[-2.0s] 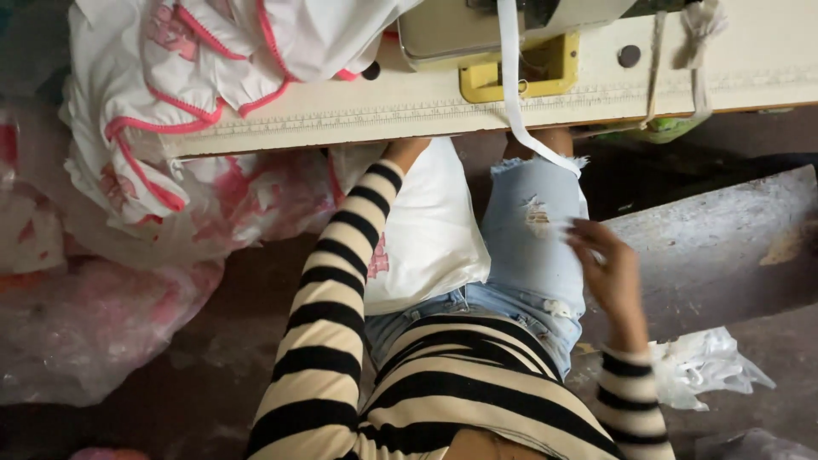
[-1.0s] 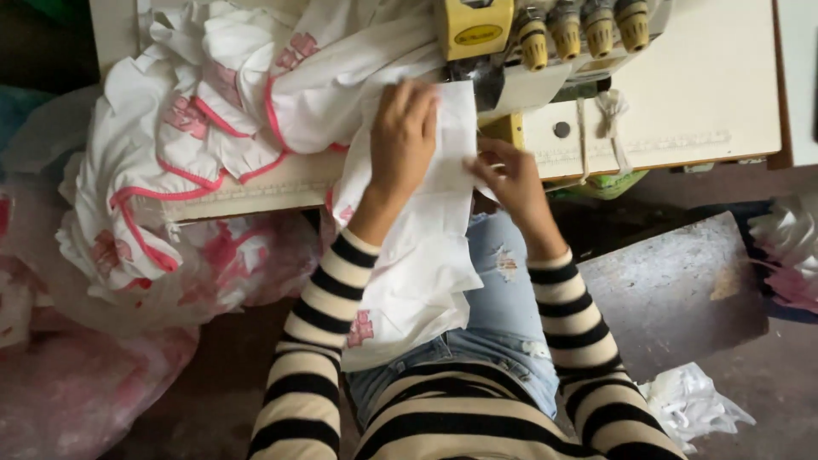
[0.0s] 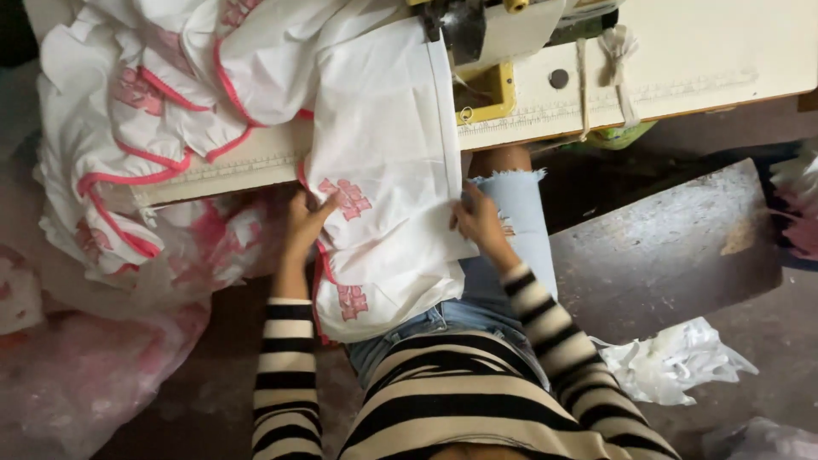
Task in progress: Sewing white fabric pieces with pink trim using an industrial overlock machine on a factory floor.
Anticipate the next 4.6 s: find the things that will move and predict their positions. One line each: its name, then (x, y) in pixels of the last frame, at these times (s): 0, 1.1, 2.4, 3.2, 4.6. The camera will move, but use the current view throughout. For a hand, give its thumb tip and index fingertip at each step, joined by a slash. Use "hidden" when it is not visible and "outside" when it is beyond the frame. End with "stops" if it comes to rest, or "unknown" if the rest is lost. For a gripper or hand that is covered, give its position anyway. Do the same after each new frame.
white fabric piece with pink trim: (383, 147) (305, 108) (326, 110) (350, 32) (218, 66)
white fabric piece with pink trim: (390, 291) (390, 291) (390, 291) (390, 291) (369, 249)
long white elastic strip: (450, 141) (449, 99) (455, 124) (470, 161) (479, 143)
left hand: (347, 196)/(329, 191) (163, 60)/(161, 66) (267, 169)/(266, 175) (310, 38)/(294, 1) (380, 192)/(386, 187)
right hand: (453, 203)/(457, 180) (453, 129)/(452, 103) (466, 192)/(457, 180) (499, 254)/(490, 252) (416, 268)/(416, 225)

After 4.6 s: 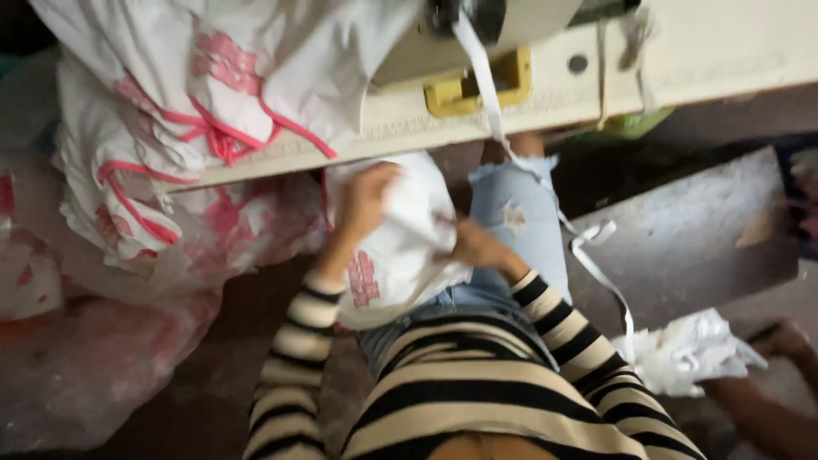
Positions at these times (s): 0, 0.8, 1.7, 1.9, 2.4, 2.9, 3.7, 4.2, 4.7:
white fabric piece with pink trim: (396, 230) (407, 171) (399, 132) (398, 140) (374, 109) (345, 67) (386, 113) (351, 83) (294, 12)
long white elastic strip: (496, 128) (494, 73) (462, 123) (462, 131) (468, 128) (460, 89) (467, 134) (464, 105) (461, 88)
left hand: (395, 178)/(402, 173) (426, 67)/(442, 40) (364, 187)/(338, 178) (334, 201)/(325, 212) (265, 161)/(261, 169) (169, 55)/(162, 41) (327, 206)/(326, 216) (270, 129)/(271, 145) (176, 8)/(185, 40)
right hand: (431, 254)/(432, 211) (494, 75)/(487, 91) (470, 197)/(480, 167) (470, 223)/(464, 236) (478, 206)/(470, 188) (466, 124)/(465, 100) (475, 226)/(466, 221) (472, 171)/(471, 151) (469, 138)/(470, 136)

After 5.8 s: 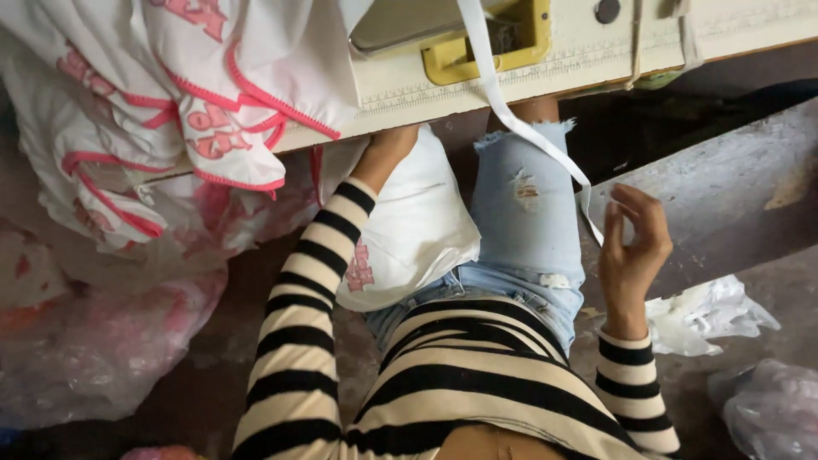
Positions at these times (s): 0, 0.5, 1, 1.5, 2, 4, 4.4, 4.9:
white fabric piece with pink trim: (409, 224) (410, 211) (286, 192) (371, 123) (372, 117) (331, 26) (365, 65) (326, 63)
long white elastic strip: (501, 109) (501, 109) (501, 109) (495, 100) (476, 90) (473, 75) (473, 96) (464, 65)
left hand: (422, 130)/(422, 124) (419, 124)/(417, 125) (98, 29)/(127, 23) outside (422, 14)/outside (339, 163)/(324, 146) (333, 182)/(327, 182) (233, 102)/(224, 115)
right hand: (612, 201)/(612, 187) (465, 190)/(456, 183) (414, 265)/(429, 266) (480, 78)/(492, 49) (495, 193)/(479, 187) (493, 177)/(498, 157) (483, 203)/(475, 206) (481, 144)/(472, 133)

